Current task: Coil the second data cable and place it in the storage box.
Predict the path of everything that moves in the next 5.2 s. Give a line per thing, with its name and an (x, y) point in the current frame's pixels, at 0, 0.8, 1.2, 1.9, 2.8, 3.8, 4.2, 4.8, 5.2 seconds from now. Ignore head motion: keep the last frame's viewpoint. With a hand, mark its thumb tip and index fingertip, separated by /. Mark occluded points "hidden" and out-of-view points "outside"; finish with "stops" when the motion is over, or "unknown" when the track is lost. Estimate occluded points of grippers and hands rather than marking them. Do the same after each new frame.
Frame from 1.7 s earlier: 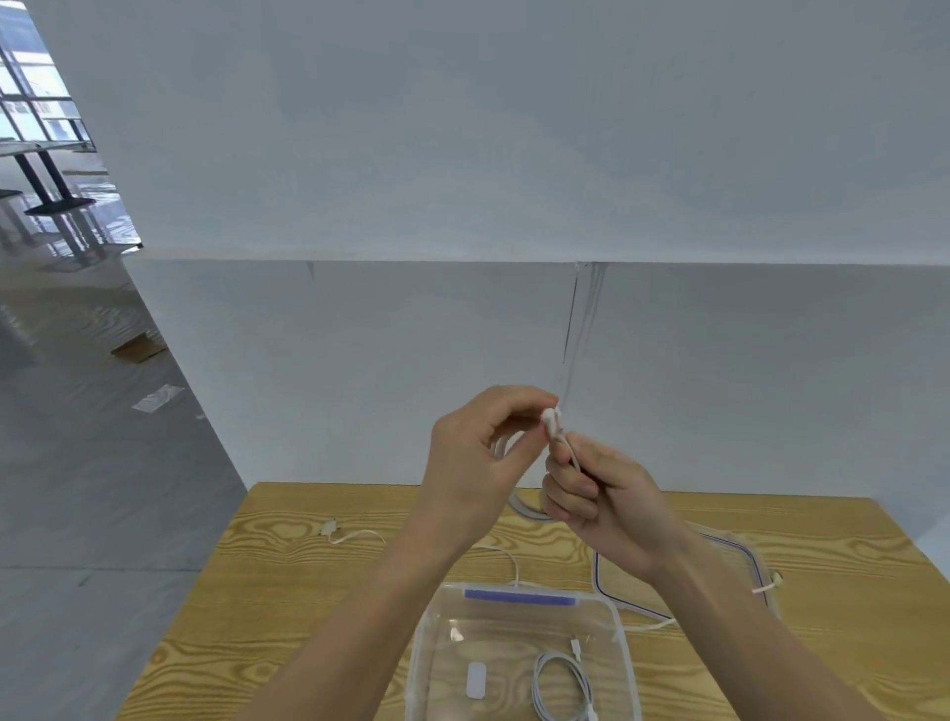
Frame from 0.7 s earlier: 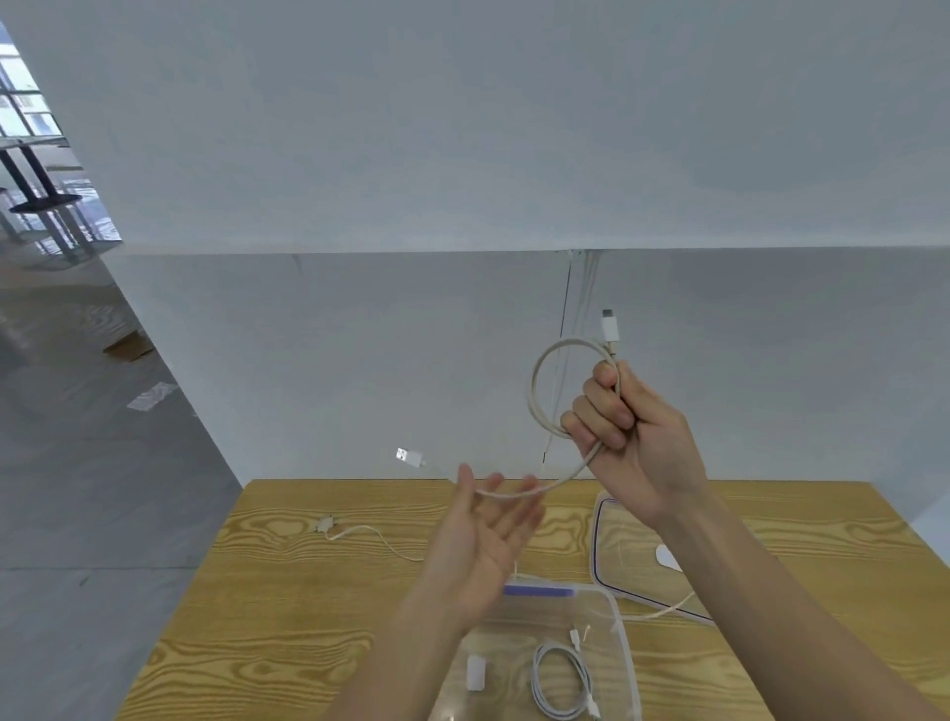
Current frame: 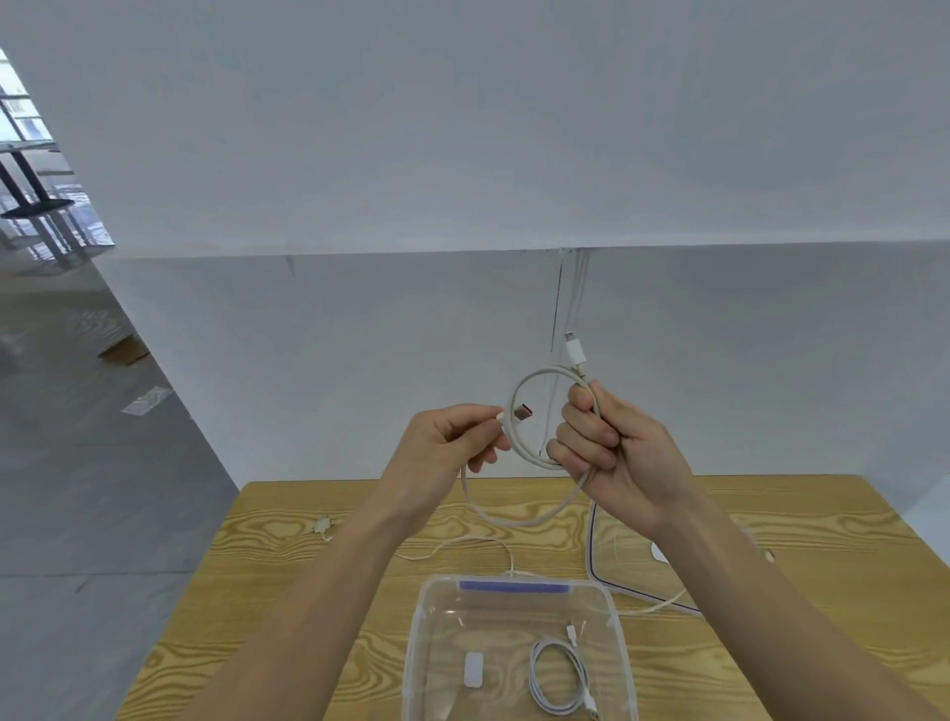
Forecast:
white USB data cable: (546, 439) (530, 442) (538, 444) (517, 455) (510, 453) (516, 466) (489, 489) (488, 494) (482, 531)
left hand: (491, 423)/(513, 418) (524, 409)/(537, 396) (401, 328)/(422, 320) (490, 400)/(519, 409) (511, 423)/(524, 404) (522, 436)/(517, 403) (489, 451)/(489, 432) (475, 454)/(483, 441) (469, 494)/(469, 486)
right hand: (586, 381)/(582, 404) (566, 392)/(554, 417) (579, 414)/(572, 440) (542, 405)/(544, 441) (527, 414)/(522, 438) (535, 433)/(511, 448) (531, 466)/(498, 465) (530, 472)/(509, 455) (508, 509)/(492, 514)

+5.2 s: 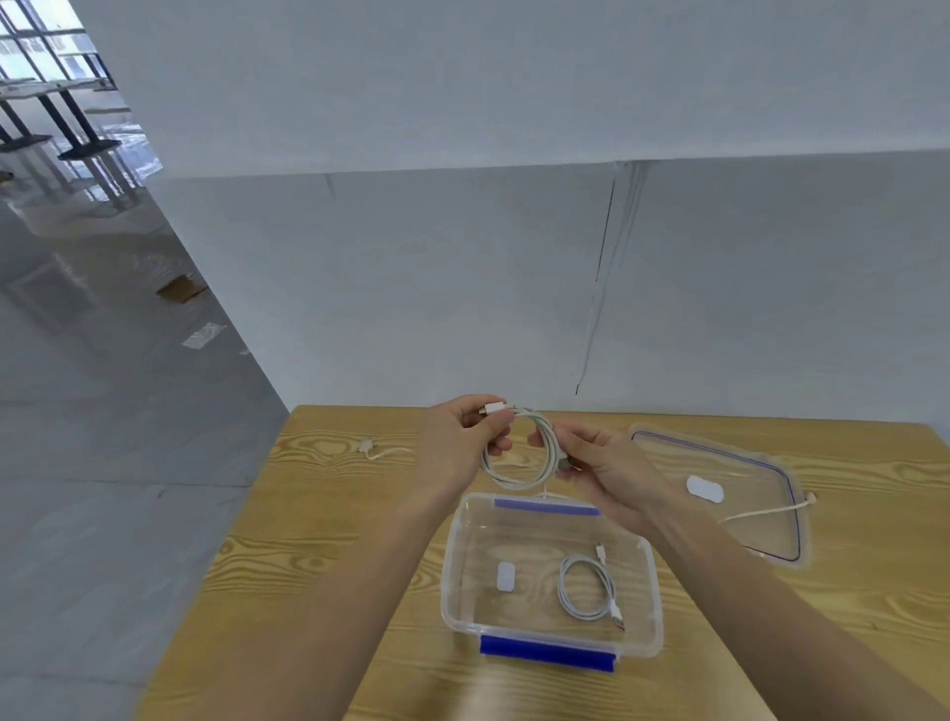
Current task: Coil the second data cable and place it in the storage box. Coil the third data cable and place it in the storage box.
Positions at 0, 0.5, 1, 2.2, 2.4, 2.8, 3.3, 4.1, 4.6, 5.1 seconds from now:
white USB data cable: (520, 447) (527, 558) (513, 596) stops
cream flat cable with wide connector: (545, 492) (545, 492) (545, 492) (545, 492) (545, 492) (545, 492) (426, 446) (506, 349) (623, 281) (680, 310)
left hand: (508, 412)/(508, 405) (516, 525)/(512, 519) (491, 563)/(497, 567) (439, 447)/(442, 437) (410, 452)/(415, 437) (374, 459)/(387, 447) (363, 471)/(379, 455) (412, 398)/(422, 405) (517, 352)/(532, 364) (631, 358)/(650, 364)
right hand: (547, 426)/(530, 431) (550, 537)/(542, 546) (530, 571)/(527, 580) (490, 457)/(495, 442) (475, 457)/(480, 444) (469, 470)/(471, 452) (470, 459)/(480, 465) (558, 361)/(552, 369) (661, 340)/(647, 348) (652, 375)/(649, 374)

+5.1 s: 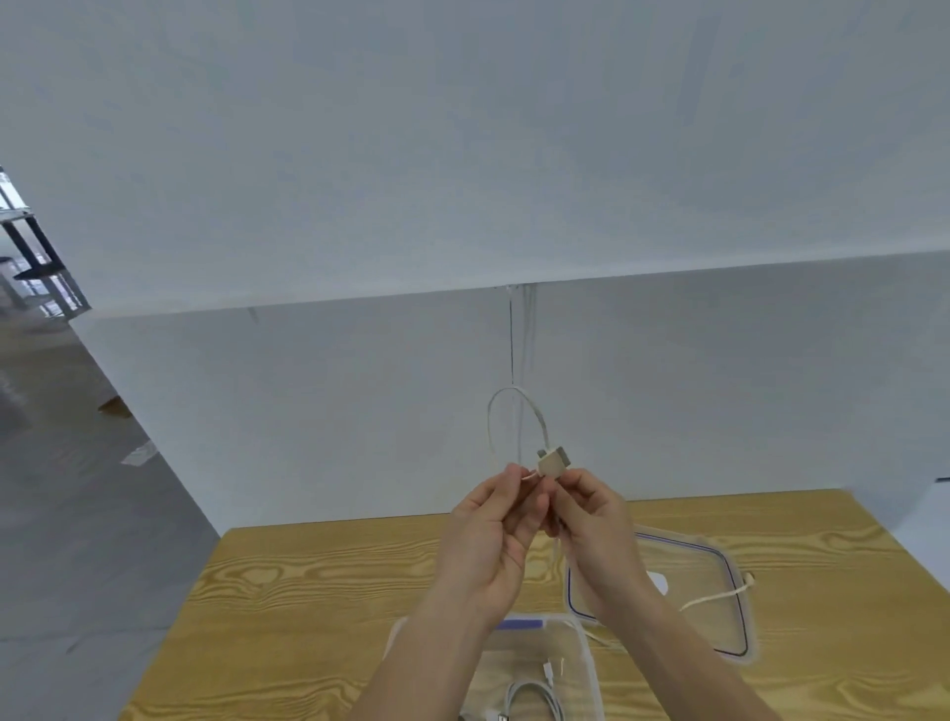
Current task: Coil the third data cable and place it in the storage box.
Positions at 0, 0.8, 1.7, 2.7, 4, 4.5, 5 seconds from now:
cream flat cable with wide connector: (522, 439) (557, 468) (505, 498) (588, 482) (568, 475) (591, 465) (570, 475)
left hand: (518, 471)/(535, 476) (493, 438)/(506, 461) (479, 493)/(493, 498) (464, 505)/(466, 529) (567, 514)/(538, 474) (502, 517)/(512, 541) (525, 471)/(542, 473)
right hand: (542, 484)/(536, 485) (593, 469)/(575, 480) (547, 460)/(525, 477) (638, 426)/(629, 457) (610, 442)/(595, 458) (638, 418)/(625, 441) (598, 439)/(578, 470)

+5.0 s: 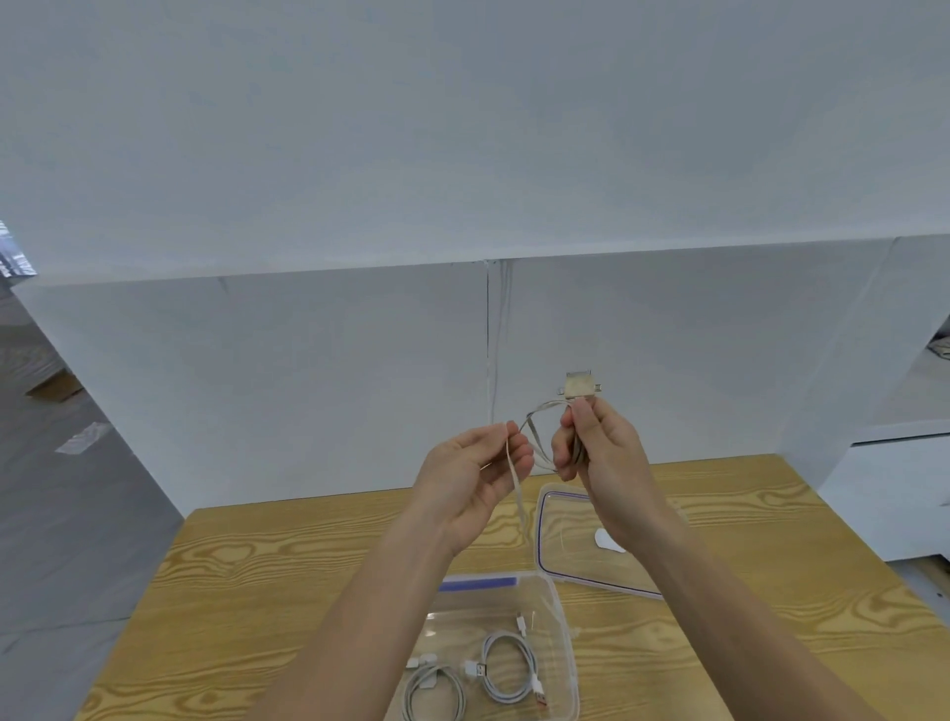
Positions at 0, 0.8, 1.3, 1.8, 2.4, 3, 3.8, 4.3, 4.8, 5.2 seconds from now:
cream flat cable with wide connector: (552, 431) (545, 446) (546, 458) (611, 441) (629, 426) (555, 436) (538, 437) (537, 438) (542, 425) (507, 463)
left hand: (508, 431)/(524, 433) (533, 431)/(527, 440) (483, 433)/(486, 448) (652, 579)/(659, 558) (531, 486)/(537, 499) (502, 434)/(524, 420) (538, 428)/(558, 433) (566, 472)/(578, 468) (502, 530)/(504, 531) (497, 479)/(505, 470)
right hand: (577, 399)/(559, 428) (545, 429)/(527, 458) (581, 424)/(579, 447) (641, 404)/(636, 434) (673, 377)/(666, 406) (593, 404)/(581, 437) (550, 428)/(522, 451) (549, 429)/(548, 461) (582, 401)/(581, 420) (542, 427)/(537, 447)

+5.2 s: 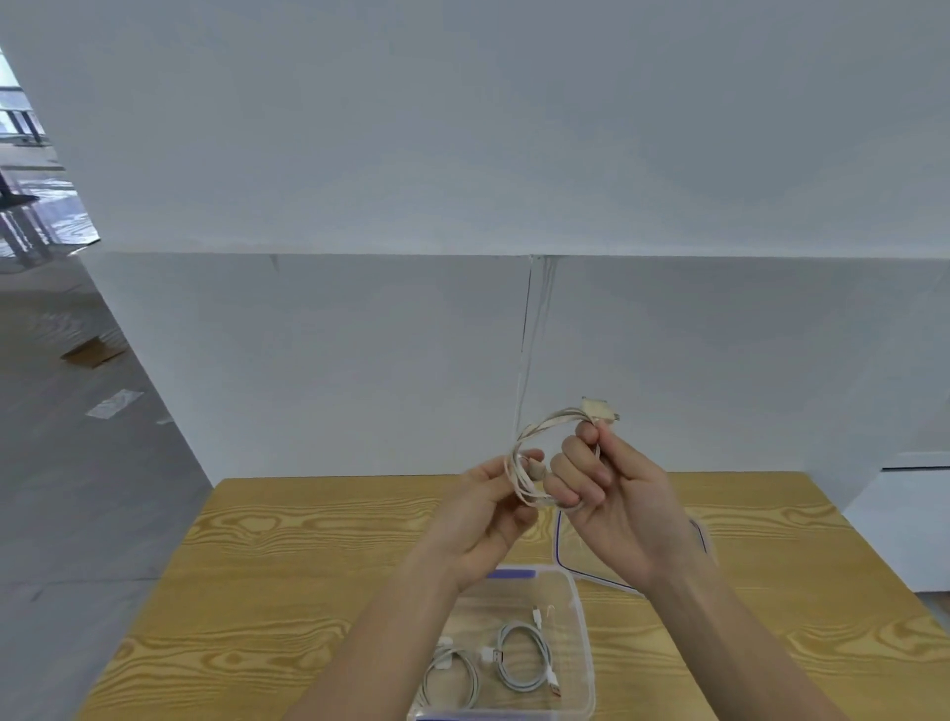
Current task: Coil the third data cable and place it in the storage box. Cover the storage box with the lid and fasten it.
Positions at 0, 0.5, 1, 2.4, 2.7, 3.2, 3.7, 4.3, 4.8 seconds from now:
cream flat cable with wide connector: (552, 453) (547, 457) (550, 450) (481, 591) (473, 608) (472, 625) stops
left hand: (540, 469)/(547, 460) (530, 468)/(544, 452) (531, 469)/(532, 456) (467, 601)/(467, 590) (450, 602)/(447, 595) (448, 609)/(447, 616) (444, 604)/(451, 621) (528, 536)/(525, 524) (577, 522)/(571, 519)
right hand: (590, 421)/(587, 439) (583, 422)/(579, 446) (583, 422)/(569, 449) (502, 553)/(486, 573) (495, 591)/(485, 601) (496, 612)/(504, 637) (505, 616)/(503, 634) (577, 579)/(586, 573) (695, 560)/(703, 553)

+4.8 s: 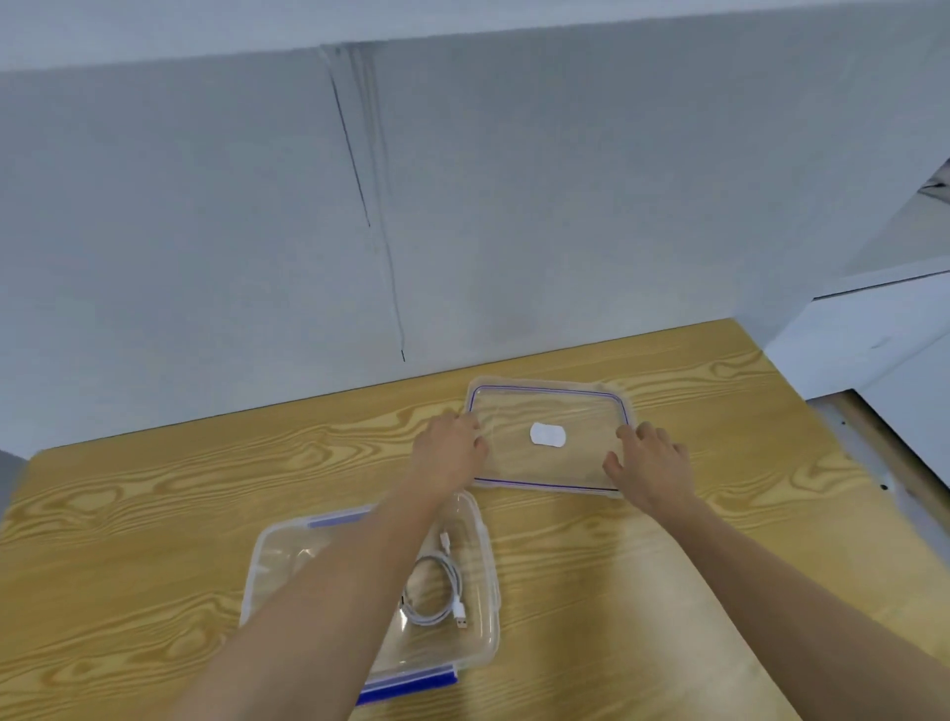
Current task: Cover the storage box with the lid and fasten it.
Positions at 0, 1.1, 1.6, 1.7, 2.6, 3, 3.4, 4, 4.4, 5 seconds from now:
clear box lid with blue seal: (548, 436) (487, 383) (363, 433) (352, 454) (366, 576) (369, 587) (369, 586) (368, 589) (368, 592) (369, 597)
left hand: (477, 434)/(473, 429) (373, 418)/(366, 391) (181, 480)/(197, 460) (155, 496)/(179, 489) (254, 595)/(247, 562) (254, 607)/(249, 576) (253, 610)/(250, 580) (253, 610)/(245, 581) (249, 619)/(240, 586) (281, 555)/(248, 506)
right hand: (613, 450)/(623, 436) (603, 389)/(608, 368) (494, 433)/(492, 428) (483, 446)/(480, 442) (465, 547)/(472, 498) (471, 556)/(468, 514) (471, 556)/(471, 517) (468, 545)/(483, 513) (469, 542)/(482, 510) (467, 542)/(503, 508)

